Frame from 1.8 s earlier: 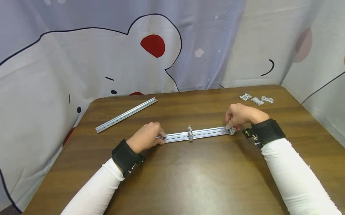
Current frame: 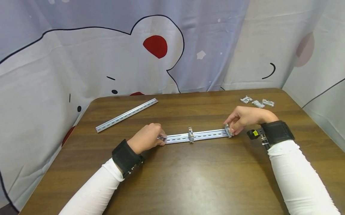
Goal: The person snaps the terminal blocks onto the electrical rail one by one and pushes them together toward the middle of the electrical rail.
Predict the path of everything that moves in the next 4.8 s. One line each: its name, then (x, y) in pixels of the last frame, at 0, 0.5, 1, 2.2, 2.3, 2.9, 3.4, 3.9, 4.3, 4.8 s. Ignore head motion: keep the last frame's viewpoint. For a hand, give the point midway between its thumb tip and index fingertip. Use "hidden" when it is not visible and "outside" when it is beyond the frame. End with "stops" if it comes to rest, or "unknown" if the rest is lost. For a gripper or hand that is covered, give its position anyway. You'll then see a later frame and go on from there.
gray terminal block: (228, 131) (228, 130) (225, 131) (210, 133) (209, 134) (200, 135) (194, 135) stops
right hand: (225, 128) (225, 127) (222, 128) (208, 131) (207, 131) (197, 131) (192, 132) (191, 132) (192, 131) (201, 128)

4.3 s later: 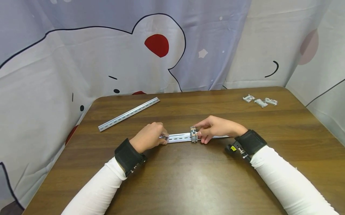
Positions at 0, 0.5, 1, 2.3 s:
slotted metal DIN rail: (197, 136) (198, 136) (198, 136) (197, 127)
gray terminal block: (192, 134) (192, 134) (192, 134) (191, 126)
gray terminal block: (195, 134) (195, 134) (195, 134) (194, 126)
left hand: (166, 140) (166, 140) (166, 140) (167, 130)
right hand: (194, 131) (202, 127) (215, 121) (223, 126)

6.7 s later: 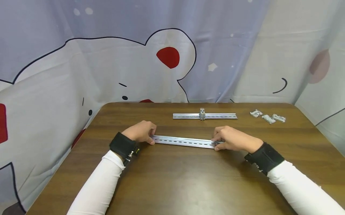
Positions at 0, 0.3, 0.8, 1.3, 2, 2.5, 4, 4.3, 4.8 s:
slotted metal DIN rail: (183, 142) (202, 140) (205, 141) (207, 141) (207, 141) (210, 142) stops
gray terminal block: (268, 119) (268, 119) (268, 119) (266, 122) (264, 126) (261, 129) (246, 141) stops
left hand: (152, 139) (167, 140) (169, 142) (170, 141) (169, 142) (173, 144) (178, 143) stops
right hand: (211, 145) (227, 141) (231, 138) (253, 121) (260, 125) (257, 129) (242, 134) stops

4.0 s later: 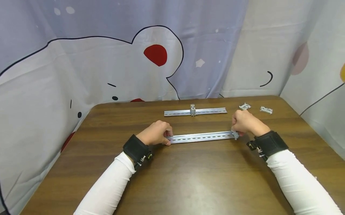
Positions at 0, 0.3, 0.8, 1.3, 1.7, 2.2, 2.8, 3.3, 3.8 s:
gray terminal block: (234, 134) (235, 134) (235, 135) (234, 134) (233, 134) (217, 135) (203, 136) (201, 136) (199, 136)
right hand: (231, 128) (231, 128) (230, 129) (232, 131) (230, 132) (215, 133) (202, 134) (199, 134) (198, 134)

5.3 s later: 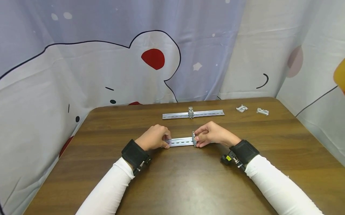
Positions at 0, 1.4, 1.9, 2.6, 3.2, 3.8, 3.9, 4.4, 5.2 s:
gray terminal block: (242, 108) (242, 108) (242, 108) (242, 108) (242, 108) (238, 113) (237, 116) (236, 121) (235, 123)
right hand: (193, 136) (191, 137) (190, 137) (213, 121) (226, 112) (231, 120) (234, 120) (233, 120) (231, 124)

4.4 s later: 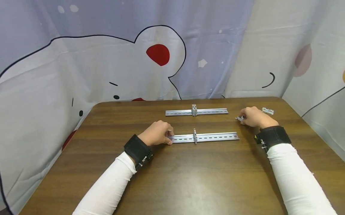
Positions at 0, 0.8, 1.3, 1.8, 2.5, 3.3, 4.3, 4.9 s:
gray terminal block: (240, 119) (240, 122) (239, 122) (240, 123) (241, 130) (236, 135) (236, 132) (235, 132)
right hand: (237, 119) (236, 122) (235, 122) (237, 122) (237, 127) (233, 130) stops

